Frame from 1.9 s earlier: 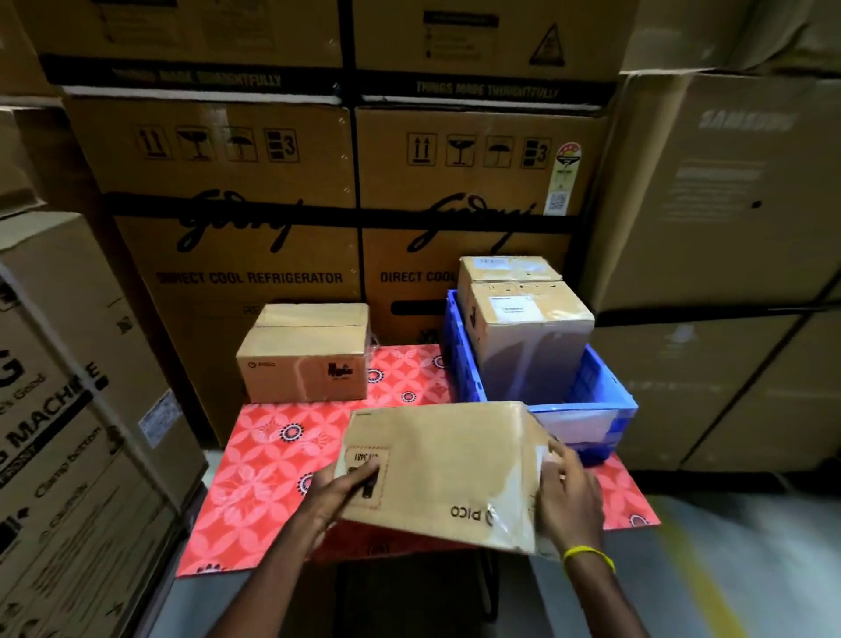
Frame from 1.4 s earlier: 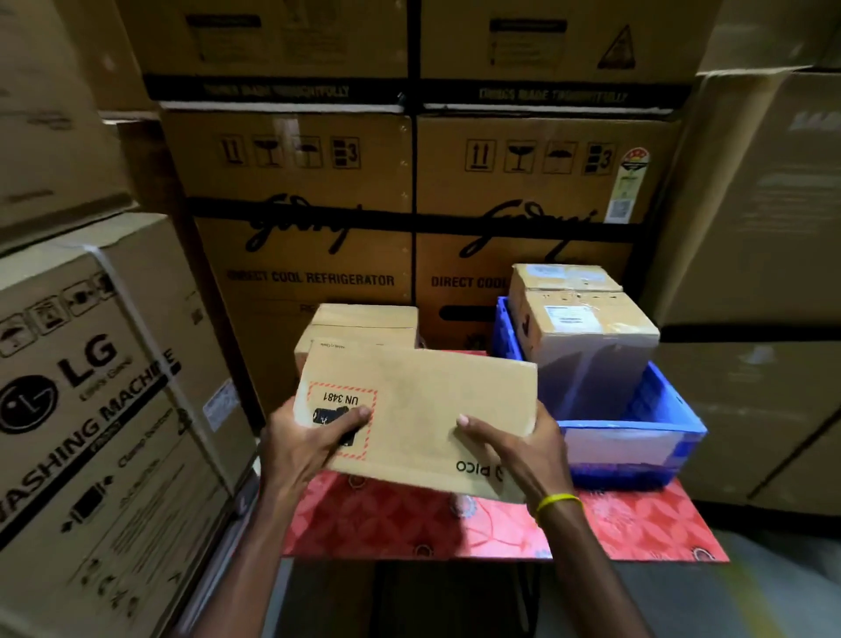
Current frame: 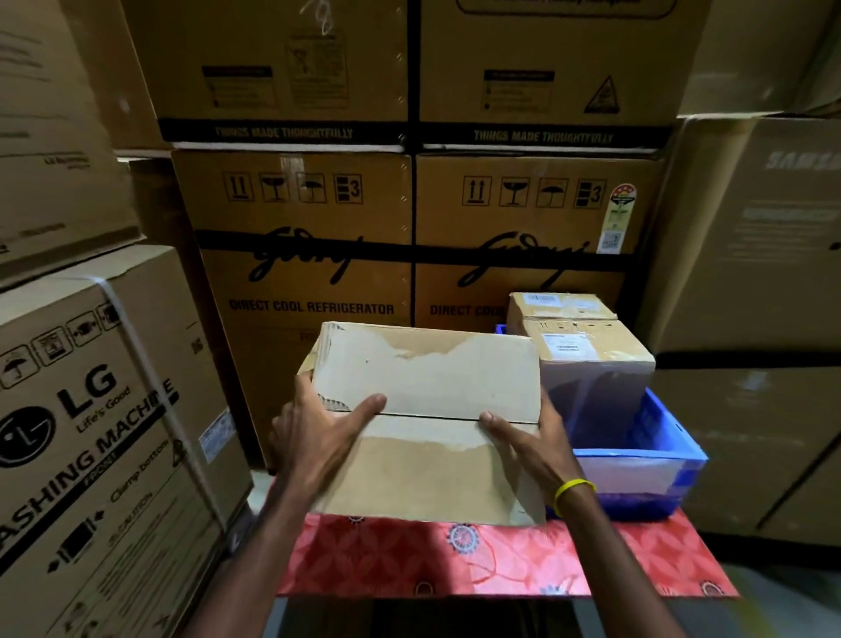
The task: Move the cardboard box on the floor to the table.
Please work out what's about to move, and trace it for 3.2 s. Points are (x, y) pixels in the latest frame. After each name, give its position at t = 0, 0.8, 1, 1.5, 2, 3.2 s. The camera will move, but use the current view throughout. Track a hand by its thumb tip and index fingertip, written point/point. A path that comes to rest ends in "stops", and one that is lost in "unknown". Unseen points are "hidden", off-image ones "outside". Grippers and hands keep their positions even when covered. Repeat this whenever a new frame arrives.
PICO cardboard box: (427, 421) (415, 433) (420, 434) (401, 508) (296, 500) (350, 301)
left hand: (383, 394)/(320, 380) (374, 432)/(332, 386) (380, 429)/(331, 391) (350, 537)/(318, 473) (254, 557)/(242, 479) (313, 367)/(300, 354)
right hand: (483, 419)/(510, 385) (471, 432)/(476, 414) (462, 426)/(483, 412) (470, 455)/(481, 457) (430, 461)/(428, 463) (389, 346)/(406, 334)

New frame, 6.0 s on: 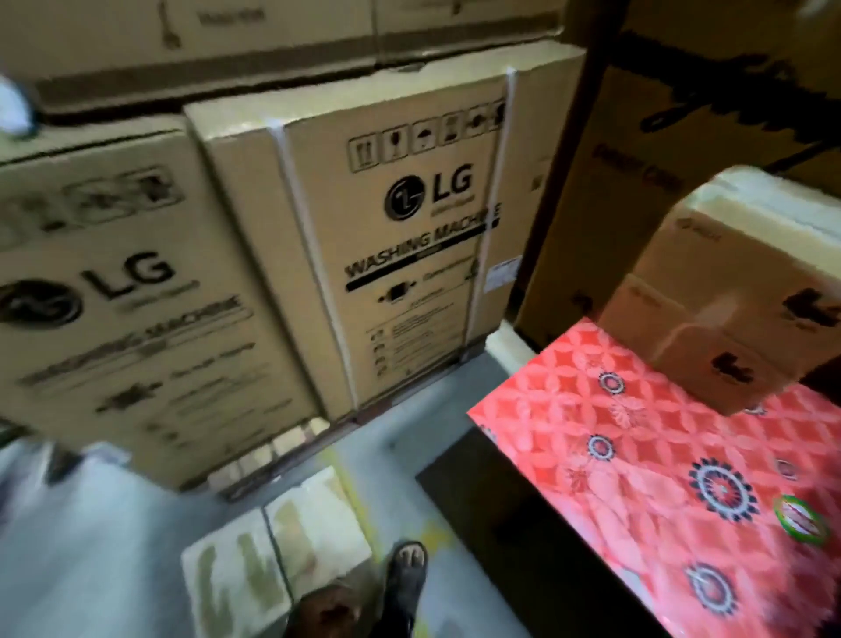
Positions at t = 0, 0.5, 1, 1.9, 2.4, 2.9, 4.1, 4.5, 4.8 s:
PICO cardboard box: (318, 534) (318, 534) (318, 534) (315, 537) (324, 554) (313, 540) outside outside (813, 589)

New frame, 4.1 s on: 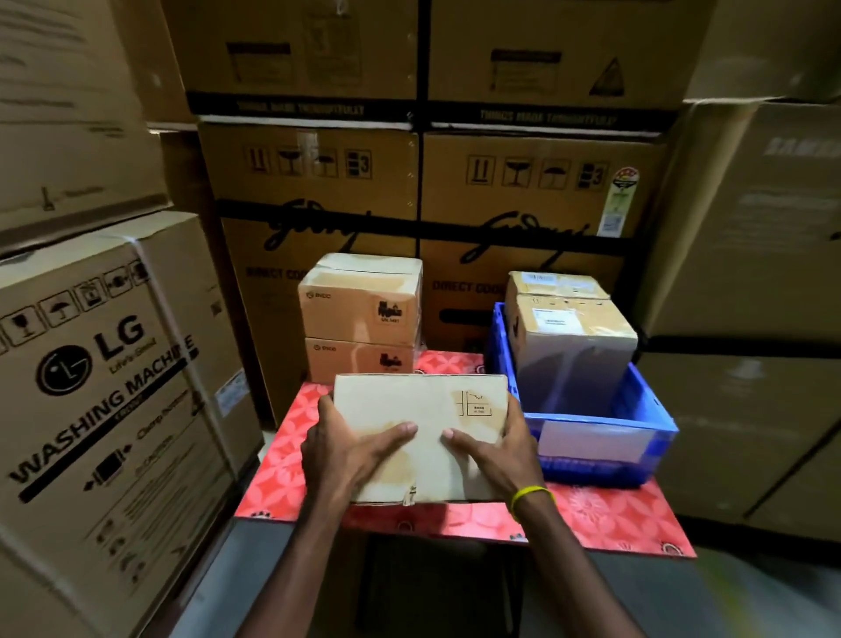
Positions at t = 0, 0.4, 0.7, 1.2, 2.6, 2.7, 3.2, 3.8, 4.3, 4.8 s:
PICO cardboard box: (420, 438) (418, 431) (410, 428) (437, 444) (381, 398) (381, 400) (387, 416) (412, 439) (423, 446) (358, 406)
left hand: (411, 425)/(340, 396) (413, 414)/(344, 390) (407, 412)/(350, 399) (359, 391)/(351, 404) (362, 395)/(291, 385) (362, 395)/(292, 388) (363, 416)/(300, 405) (327, 425)/(317, 415) (352, 453)/(342, 458) (337, 397)/(299, 396)
right hand: (442, 438)/(486, 396) (436, 430)/(475, 401) (428, 424)/(467, 398) (480, 437)/(503, 419) (420, 402)/(447, 407) (424, 404)/(449, 408) (430, 412)/(453, 418) (462, 450)/(481, 452) (463, 448)/(471, 437) (372, 410)/(413, 395)

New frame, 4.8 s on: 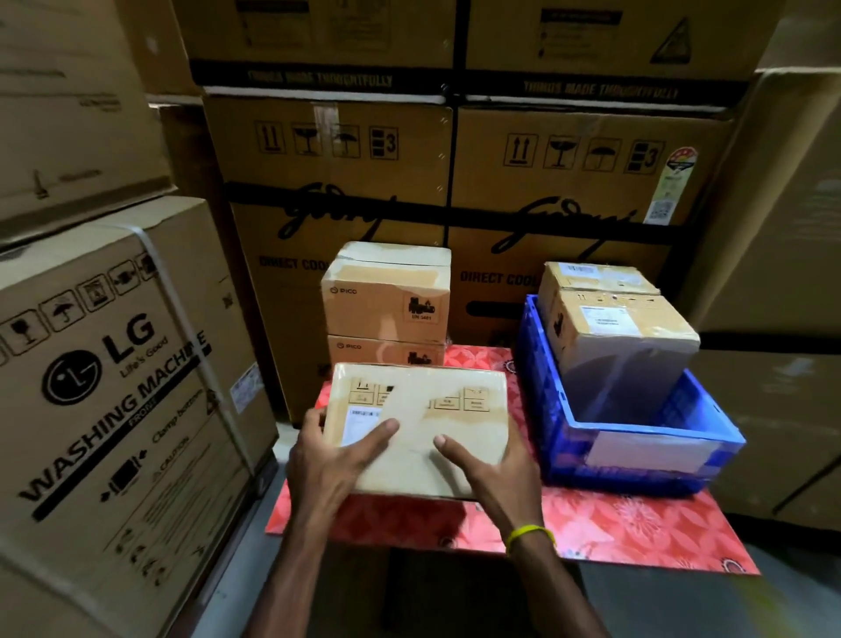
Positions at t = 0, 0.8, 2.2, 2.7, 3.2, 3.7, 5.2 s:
PICO cardboard box: (417, 431) (456, 439) (451, 456) (447, 461) (453, 461) (459, 430) (461, 430)
left hand: (394, 424)/(344, 417) (420, 427)/(378, 422) (319, 415)/(351, 432) (361, 425)/(369, 435) (389, 422)/(377, 441) (408, 449)/(383, 418) (445, 421)/(355, 387)
right hand: (438, 440)/(475, 417) (485, 446)/(506, 436) (557, 457)/(573, 421) (544, 422)/(529, 404) (522, 443)/(530, 416) (591, 384)/(554, 390) (498, 417)/(562, 426)

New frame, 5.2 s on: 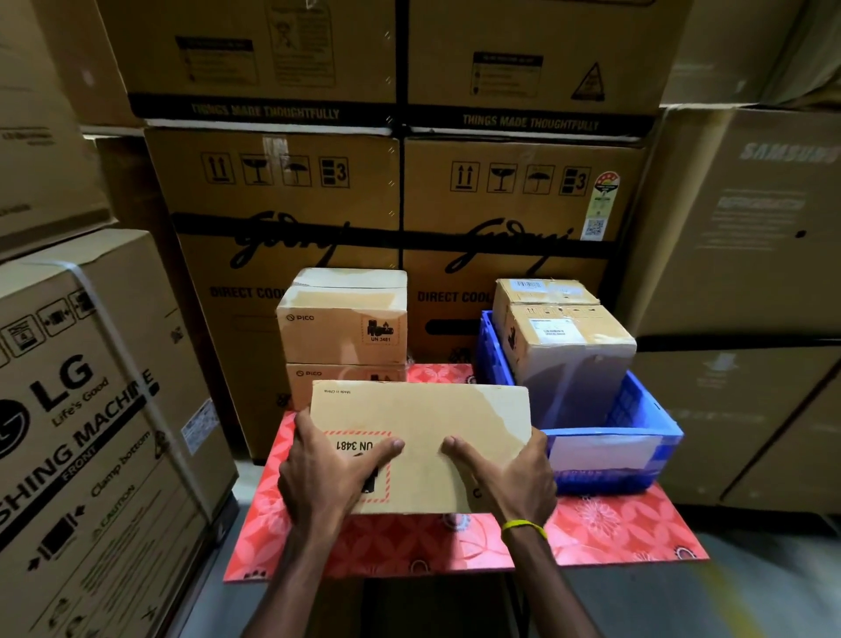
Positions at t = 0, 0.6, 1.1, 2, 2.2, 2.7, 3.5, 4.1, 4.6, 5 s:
PICO cardboard box: (419, 447) (411, 415) (408, 422) (417, 411) (415, 379) (417, 417) (383, 484) (356, 503) (344, 466) (337, 460)
left hand: (403, 440)/(312, 414) (330, 428)/(299, 413) (376, 406)/(308, 413) (379, 423)/(309, 420) (358, 441)/(303, 409) (357, 421)/(329, 418) (276, 422)/(289, 430) (280, 450)/(266, 452) (292, 398)/(286, 401) (291, 394)/(288, 396)
right hand: (453, 431)/(516, 435) (496, 448)/(506, 435) (457, 457)/(493, 443) (495, 402)/(513, 419) (541, 392)/(495, 403) (480, 424)/(492, 419) (469, 416)/(462, 424) (387, 462)/(396, 437) (380, 416)/(391, 408) (376, 409)/(389, 396)

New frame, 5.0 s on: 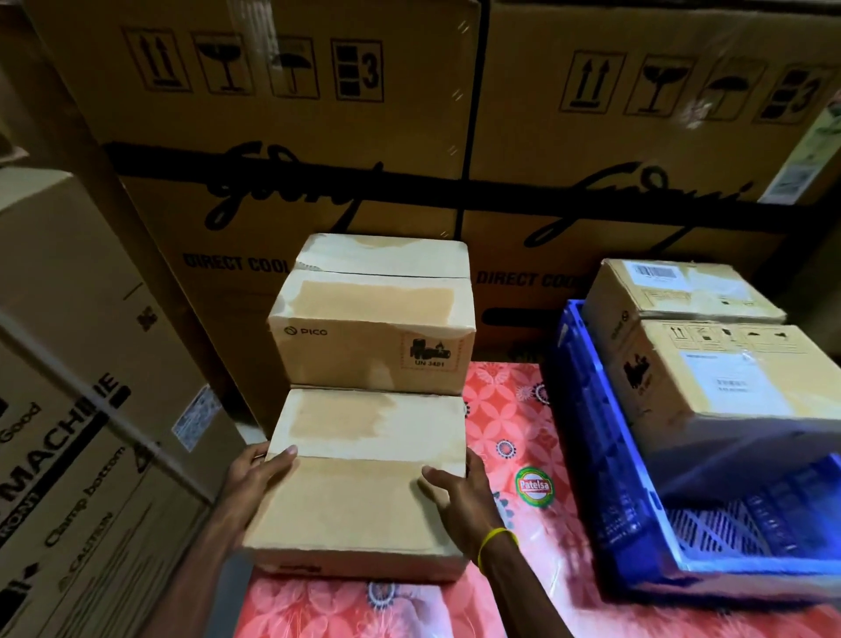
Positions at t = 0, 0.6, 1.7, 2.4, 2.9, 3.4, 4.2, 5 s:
PICO cardboard box: (361, 481) (358, 484) (372, 453) stops
left hand: (294, 454)/(290, 451) (286, 568)/(281, 473) outside outside outside outside outside outside
right hand: (423, 481)/(440, 452) (424, 575)/(454, 487) outside outside outside outside outside outside

